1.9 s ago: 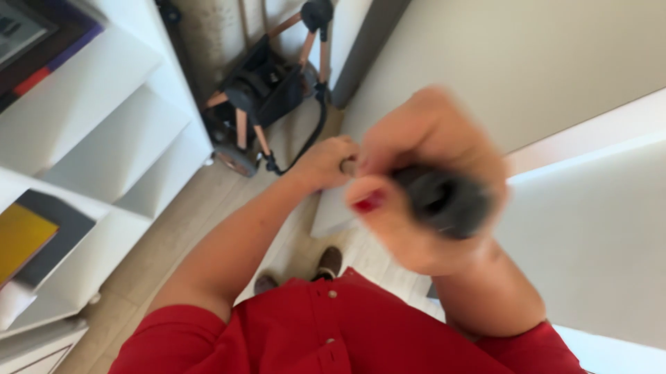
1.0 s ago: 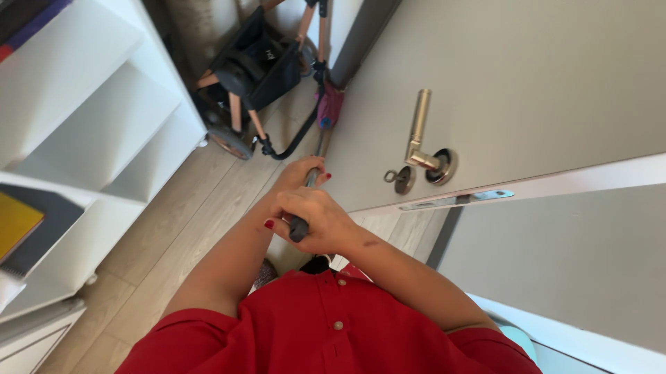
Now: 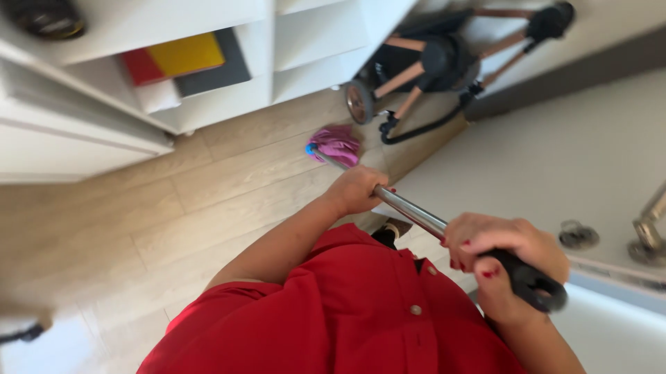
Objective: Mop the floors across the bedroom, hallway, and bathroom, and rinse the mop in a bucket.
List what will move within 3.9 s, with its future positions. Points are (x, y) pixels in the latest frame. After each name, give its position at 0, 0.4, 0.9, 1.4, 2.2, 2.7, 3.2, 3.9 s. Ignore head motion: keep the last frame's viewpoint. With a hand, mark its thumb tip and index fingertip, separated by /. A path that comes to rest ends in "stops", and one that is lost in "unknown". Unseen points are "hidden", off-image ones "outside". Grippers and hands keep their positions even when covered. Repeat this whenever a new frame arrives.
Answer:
mop with metal handle and pink head: (387, 195) (323, 202) (293, 221) (351, 238) (465, 199) (453, 289) (464, 363) (547, 232)
left hand: (391, 194)/(375, 193) (343, 193)/(327, 197) (309, 213)/(302, 213) (343, 226)/(339, 223) (428, 176)/(423, 173) (419, 252)/(415, 253) (418, 319)/(421, 324) (468, 189)/(466, 200)
right hand: (480, 259)/(470, 243) (459, 236)/(435, 214) (448, 210)/(391, 199) (522, 246)/(472, 242) (658, 241)/(653, 226) (644, 291)/(617, 274) outside/(551, 370) outside

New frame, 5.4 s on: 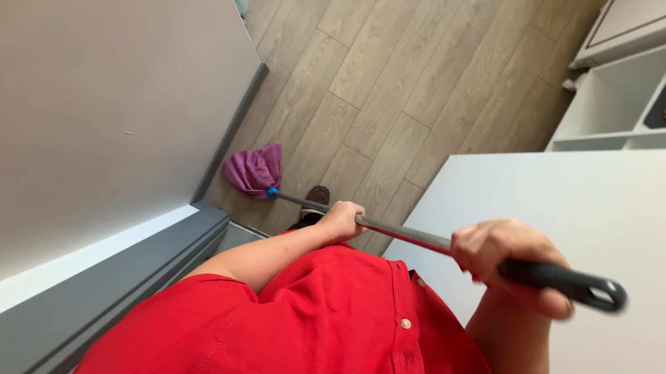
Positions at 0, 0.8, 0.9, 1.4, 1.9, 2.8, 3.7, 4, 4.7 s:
mop with metal handle and pink head: (366, 222) (436, 328) (431, 351) (360, 332) (320, 357) outside outside outside outside
left hand: (367, 227)/(359, 223) (429, 294)/(432, 291) (421, 312)/(423, 312) (360, 286)/(360, 283) (334, 313)/(320, 310) outside outside outside outside
right hand: (556, 297)/(495, 278) outside outside outside outside outside outside outside outside

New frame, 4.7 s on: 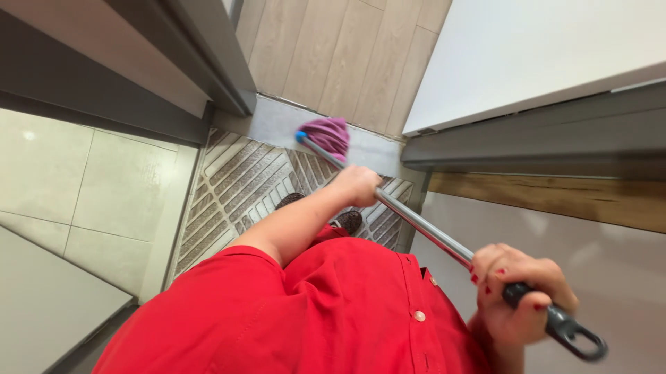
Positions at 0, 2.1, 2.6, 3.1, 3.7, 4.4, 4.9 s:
mop with metal handle and pink head: (385, 198) (347, 256) outside outside outside outside outside
left hand: (376, 198)/(374, 195) (340, 263)/(335, 263) outside/(226, 369) outside outside outside outside

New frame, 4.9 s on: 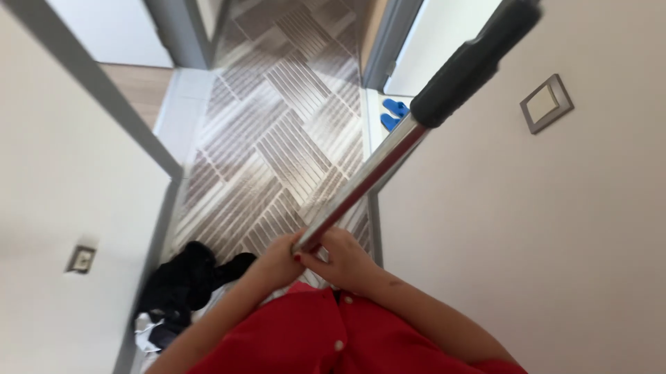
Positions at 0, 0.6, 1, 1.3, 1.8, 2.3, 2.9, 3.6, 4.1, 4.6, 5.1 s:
mop with metal handle and pink head: (306, 242) (320, 91) (335, 33) (352, 0) outside outside outside outside (489, 34) outside outside
left hand: (313, 251)/(319, 232) (324, 111)/(326, 88) (335, 53)/(338, 57) (352, 23)/(353, 28) outside outside outside (523, 1)/outside (485, 42)/(496, 46) outside (508, 23)/(505, 26)
right hand: (301, 257)/(297, 243) (318, 92)/(314, 80) (332, 28)/(329, 19) outside outside outside outside outside (491, 22)/(494, 22) outside outside

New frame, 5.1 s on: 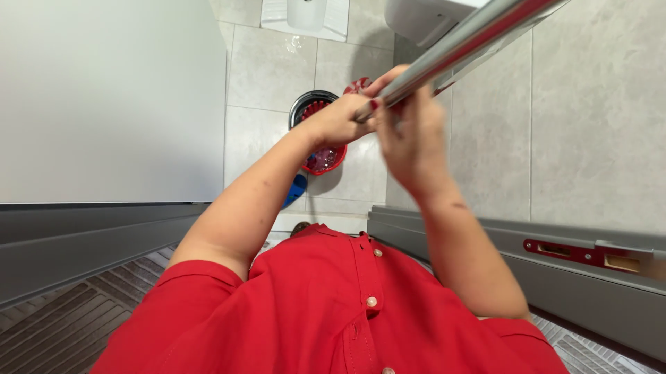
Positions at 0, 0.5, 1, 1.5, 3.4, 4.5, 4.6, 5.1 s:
mop with metal handle and pink head: (366, 111) (333, 133) (359, 108) (426, 89) (386, 94) (366, 133) (364, 131) (390, 105)
left hand: (379, 126)/(371, 126) (343, 143)/(344, 134) (367, 106)/(360, 105) (458, 93)/(414, 95) (377, 111)/(380, 101) (353, 156)/(355, 130) (356, 150)/(353, 126) (376, 117)/(374, 104)
right hand: (378, 101)/(385, 81) (329, 143)/(332, 134) (377, 70)/(391, 55) (514, 30)/(521, 74) unknown

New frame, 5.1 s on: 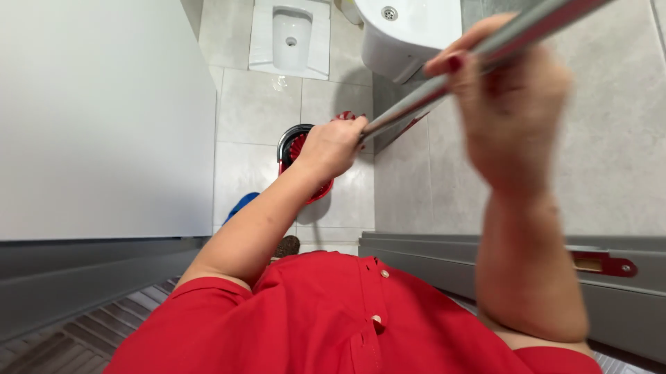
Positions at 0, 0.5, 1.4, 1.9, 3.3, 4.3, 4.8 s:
mop with metal handle and pink head: (373, 129) (369, 80) (345, 124) (340, 127) (345, 139) (341, 124) (342, 108)
left hand: (361, 142)/(358, 130) (364, 103)/(365, 89) (372, 132)/(357, 136) (355, 141)/(350, 138) (366, 156)/(354, 157) (363, 138)/(350, 144) (363, 131)/(351, 136)
right hand: (465, 55)/(460, 56) outside (443, 44)/(433, 78) (458, 67)/(439, 101) (465, 119)/(456, 147) (450, 59)/(442, 102) (436, 19)/(433, 62)

